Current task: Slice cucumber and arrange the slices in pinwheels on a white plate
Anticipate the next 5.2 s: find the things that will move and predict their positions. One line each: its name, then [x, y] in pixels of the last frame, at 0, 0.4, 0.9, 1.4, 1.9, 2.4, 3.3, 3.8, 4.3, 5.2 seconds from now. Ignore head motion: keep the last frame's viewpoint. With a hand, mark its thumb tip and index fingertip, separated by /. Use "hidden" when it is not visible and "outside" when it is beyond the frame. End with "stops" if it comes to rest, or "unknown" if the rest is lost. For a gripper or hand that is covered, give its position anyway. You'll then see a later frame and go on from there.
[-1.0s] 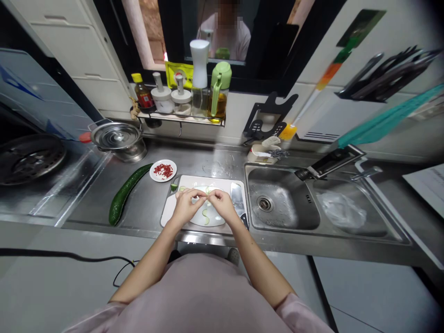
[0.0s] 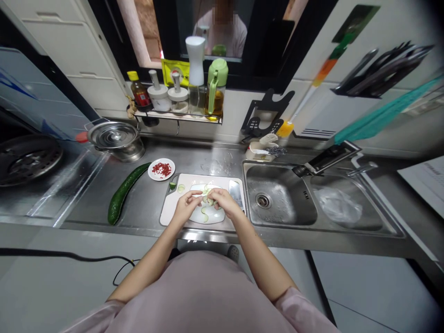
thin cucumber slice: [206, 196] [205, 199] [205, 203] [203, 210] [203, 212] stops
left hand: [203, 196]/[203, 193] [204, 198]/[205, 196] [204, 203]/[202, 199] [201, 212]/[200, 210] [199, 213]/[201, 211] [199, 213]/[201, 212] [198, 215]/[205, 214] stops
right hand: [209, 196]/[208, 198] [208, 201]/[207, 203] [207, 204]/[207, 205] [207, 211]/[205, 211] [207, 210]/[206, 212] [208, 210]/[207, 211] [213, 213]/[212, 213] [213, 213]/[212, 213] [212, 213]/[212, 213] [242, 204]/[240, 201]

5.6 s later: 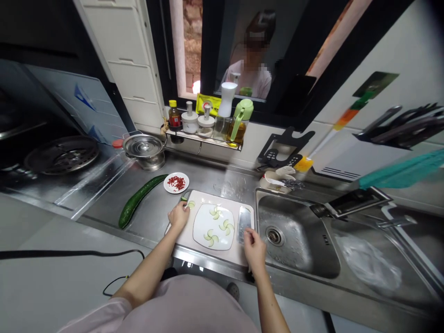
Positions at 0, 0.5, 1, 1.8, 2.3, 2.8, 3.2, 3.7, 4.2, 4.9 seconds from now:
thin cucumber slice: [191, 203] [191, 203] [190, 204] [210, 212] [211, 216] [209, 217] [210, 216] [205, 217] [200, 217] [201, 216]
left hand: [188, 207]/[186, 204] [188, 208]/[188, 204] [188, 209]/[189, 205] [208, 213]/[206, 208] [210, 213]/[207, 214] [210, 216]/[207, 209] [209, 215]/[206, 206] [205, 216]/[204, 207] [198, 217]/[201, 210] [198, 216]/[203, 212]
right hand: [246, 233]/[244, 230] [242, 235]/[240, 232] [239, 235]/[236, 233] [215, 215]/[212, 213] [216, 215]/[213, 217] [212, 218]/[208, 218] [212, 218]/[210, 220] [207, 218]/[206, 221] [202, 219]/[201, 222] [203, 218]/[202, 220]

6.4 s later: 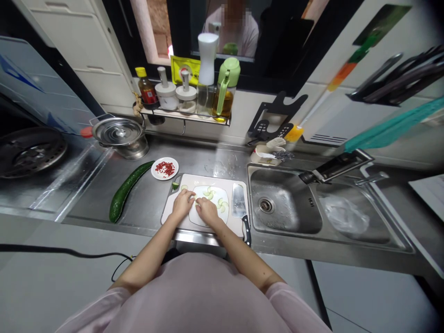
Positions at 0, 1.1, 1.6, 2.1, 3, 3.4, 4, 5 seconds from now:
thin cucumber slice: [184, 187] [184, 187] [184, 187] [184, 187] [184, 187] [186, 188] [203, 188] [206, 192]
left hand: [193, 198]/[195, 195] [193, 199]/[195, 196] [192, 200]/[195, 196] [179, 194]/[179, 191] [184, 190]/[182, 186] [185, 191]/[186, 188] [204, 190]/[200, 184] [203, 194]/[204, 186]
right hand: [198, 205]/[197, 203] [197, 206]/[196, 203] [197, 206]/[195, 203] [221, 194]/[218, 193] [240, 207]/[238, 205] [235, 207]/[232, 206] [209, 191]/[207, 189] [207, 192]/[207, 194]

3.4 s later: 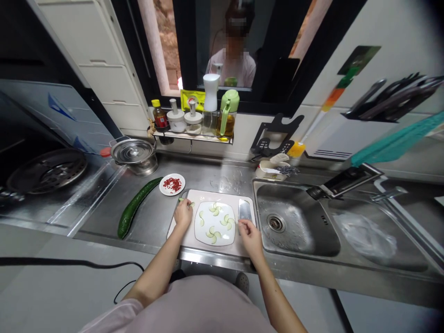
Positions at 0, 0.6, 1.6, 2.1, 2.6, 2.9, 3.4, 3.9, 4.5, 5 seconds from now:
thin cucumber slice: [191, 203] [208, 204] [211, 207] [212, 209] [213, 211] [210, 212] [200, 214] [201, 214] [200, 218] [200, 218]
left hand: [190, 206]/[191, 204] [209, 206]/[205, 199] [207, 209]/[209, 201] [207, 212]/[212, 204] [207, 216]/[213, 208] [207, 216]/[209, 207] [198, 209]/[202, 213] [202, 217]/[198, 207] [197, 218]/[198, 212] [196, 218]/[199, 212]
right hand: [240, 223]/[238, 223] [214, 206]/[212, 204] [212, 207]/[212, 210] [213, 211]/[213, 212] [213, 214]/[214, 216] [211, 213]/[213, 216] [201, 211]/[202, 213] [203, 215]/[204, 217] stops

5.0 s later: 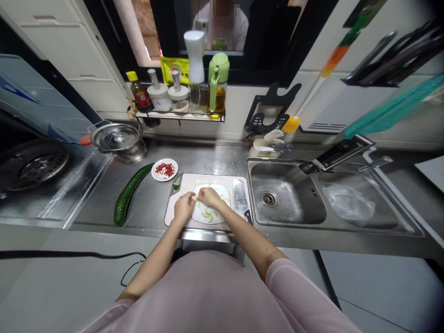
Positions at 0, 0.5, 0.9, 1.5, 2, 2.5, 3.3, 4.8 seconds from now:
left hand: [192, 201]/[195, 195] [192, 200]/[195, 196] [192, 200]/[193, 194] [195, 198]/[194, 198] [195, 199]/[193, 197] [196, 198]/[191, 195] [196, 198]/[191, 194] [187, 189]/[183, 187]
right hand: [199, 198]/[199, 198] [199, 197]/[200, 197] [199, 197]/[200, 196] [201, 196]/[200, 196] [199, 194]/[200, 194] [200, 193]/[201, 193] [203, 196]/[203, 195] [227, 190]/[226, 193]

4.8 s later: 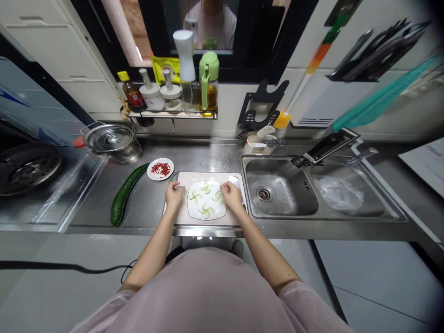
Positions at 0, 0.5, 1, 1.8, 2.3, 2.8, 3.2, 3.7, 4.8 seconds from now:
left hand: [183, 187]/[179, 184] [166, 185]/[161, 182] [165, 187]/[161, 184] [165, 189]/[160, 187] [163, 187]/[158, 185] [164, 188]/[159, 186] [158, 183]/[153, 182] [151, 170]/[150, 168] [163, 167]/[163, 169]
right hand: [222, 185]/[221, 188] [241, 194]/[239, 196] [224, 205]/[219, 199] [221, 204]/[219, 200] [225, 199]/[224, 194] [223, 207]/[221, 203] [224, 205]/[222, 201] [226, 198]/[224, 195] [221, 190]/[219, 189]

